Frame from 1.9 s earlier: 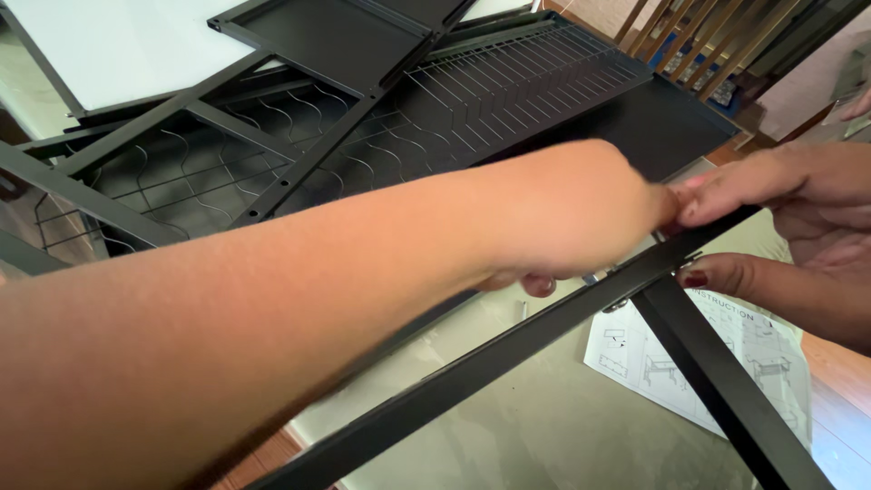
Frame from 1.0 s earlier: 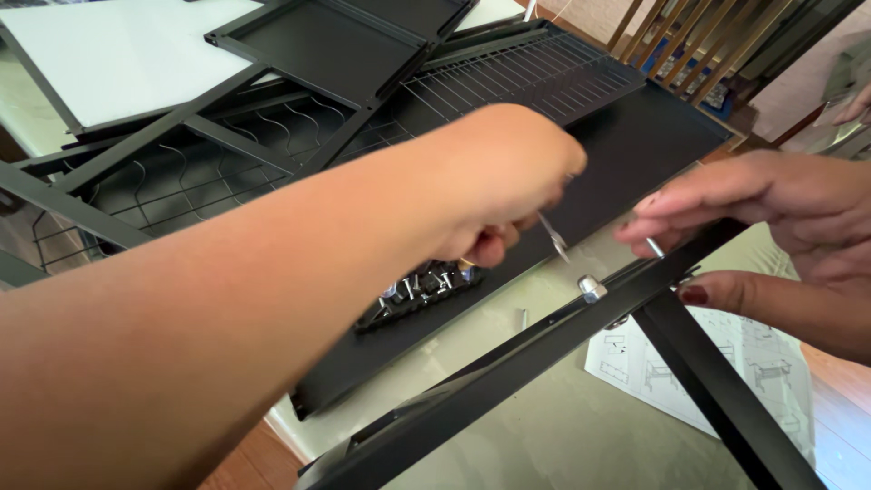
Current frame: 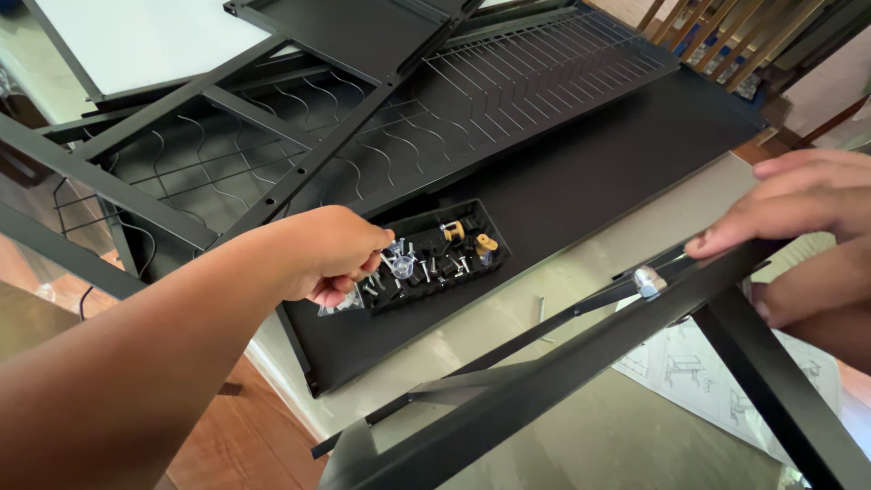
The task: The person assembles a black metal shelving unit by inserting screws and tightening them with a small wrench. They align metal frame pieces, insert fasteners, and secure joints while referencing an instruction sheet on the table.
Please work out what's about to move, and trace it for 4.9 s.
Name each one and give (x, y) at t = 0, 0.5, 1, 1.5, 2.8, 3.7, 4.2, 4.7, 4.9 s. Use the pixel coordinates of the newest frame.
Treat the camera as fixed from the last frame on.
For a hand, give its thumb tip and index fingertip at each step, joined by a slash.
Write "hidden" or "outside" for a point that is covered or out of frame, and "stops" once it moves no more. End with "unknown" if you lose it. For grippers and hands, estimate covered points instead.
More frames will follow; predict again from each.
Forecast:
black metal frame with crossbar: (691, 291) (692, 285) (692, 285) (692, 285) (692, 285) (692, 285) (679, 254) (667, 255) (671, 257)
long silver bolt: (640, 263) (557, 241) (489, 223) hidden hidden hidden hidden hidden hidden
short silver bolt: (388, 259) (416, 230) (455, 189) (513, 129) hidden hidden (697, 265) (690, 257) (700, 249)
left hand: (392, 235)/(366, 263) (368, 207)/(346, 237) (395, 202)/(377, 230) (506, 81)/(510, 126) (473, 167)/(466, 178) (676, 98)/(676, 91) (615, 230)/(608, 208) (665, 220)/(655, 212) (665, 223)/(655, 215)
right hand: (750, 328)/(762, 303) (737, 278)/(727, 187) (542, 187)/(535, 155) (512, 93)/(503, 94) (580, 98)/(565, 99) (723, 100)/(673, 113) (745, 286)/(721, 264) (717, 279)/(696, 259) (726, 268)/(717, 240)

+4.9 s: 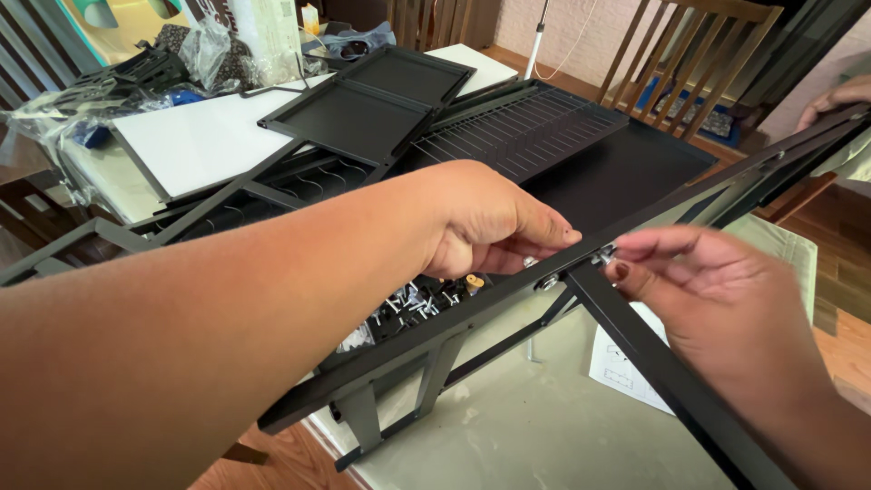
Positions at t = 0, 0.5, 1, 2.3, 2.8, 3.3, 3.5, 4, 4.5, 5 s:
black metal frame with crossbar: (563, 260) (562, 259) (558, 263) (591, 276) (583, 278) (577, 279) (576, 275) (576, 282) (545, 262) (571, 269)
short silver bolt: (606, 255) (603, 257) (611, 261) (653, 266) (647, 266) (639, 266) (639, 262) (630, 270) (642, 256) (677, 263)
left hand: (572, 237)/(568, 232) (575, 236)/(569, 229) (578, 233)/(579, 231) (562, 255)/(582, 265) (624, 237)/(620, 269) (613, 237)/(615, 275) (599, 235)/(622, 277) (596, 237)/(628, 277) (589, 223)/(579, 263) (576, 252)/(580, 285)
right hand: (625, 266)/(618, 246) (605, 265)/(603, 224) (619, 276)/(608, 270) (644, 275)/(634, 224) (659, 266)/(662, 209) (651, 271)/(642, 218) (644, 270)/(649, 225) (629, 266)/(646, 245) (646, 261)/(641, 263) (654, 241)/(594, 306)

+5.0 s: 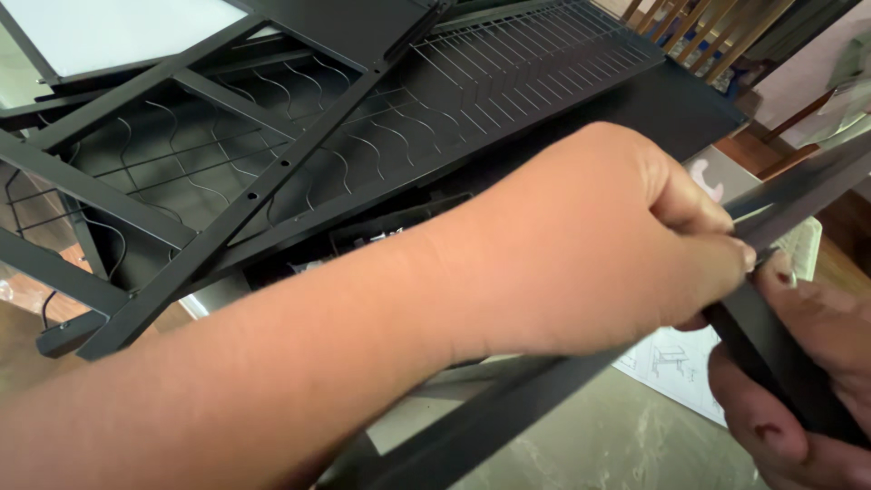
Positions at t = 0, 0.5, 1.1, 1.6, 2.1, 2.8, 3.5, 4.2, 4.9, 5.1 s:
small silver wrench: (705, 181) hidden hidden hidden hidden (477, 233) (441, 256) stops
black metal frame with crossbar: (701, 283) (695, 286) (668, 280) (674, 274) (662, 265) (648, 265) (655, 265) stops
short silver bolt: (739, 266) (760, 273) (698, 235) (696, 240) (695, 228) (681, 229) (689, 228) (693, 228) hidden hidden
left hand: (741, 270)/(722, 312) (741, 279)/(697, 317) (718, 261)/(720, 300) (677, 235)/(669, 296) (652, 234)/(630, 270) (468, 230)/(446, 243) (426, 240)/(407, 249) (664, 177)/(665, 197) (715, 221)/(715, 210) (693, 225)/(693, 228)
right hand: (773, 250)/(678, 318) (762, 273)/(760, 272) (718, 266)/(685, 281) (716, 279)/(687, 368) (720, 255)/(778, 148) (704, 259)/(708, 212) (718, 262)/(719, 216) (718, 264)/(737, 219) (720, 269)/(753, 220) (725, 273)/(771, 194)

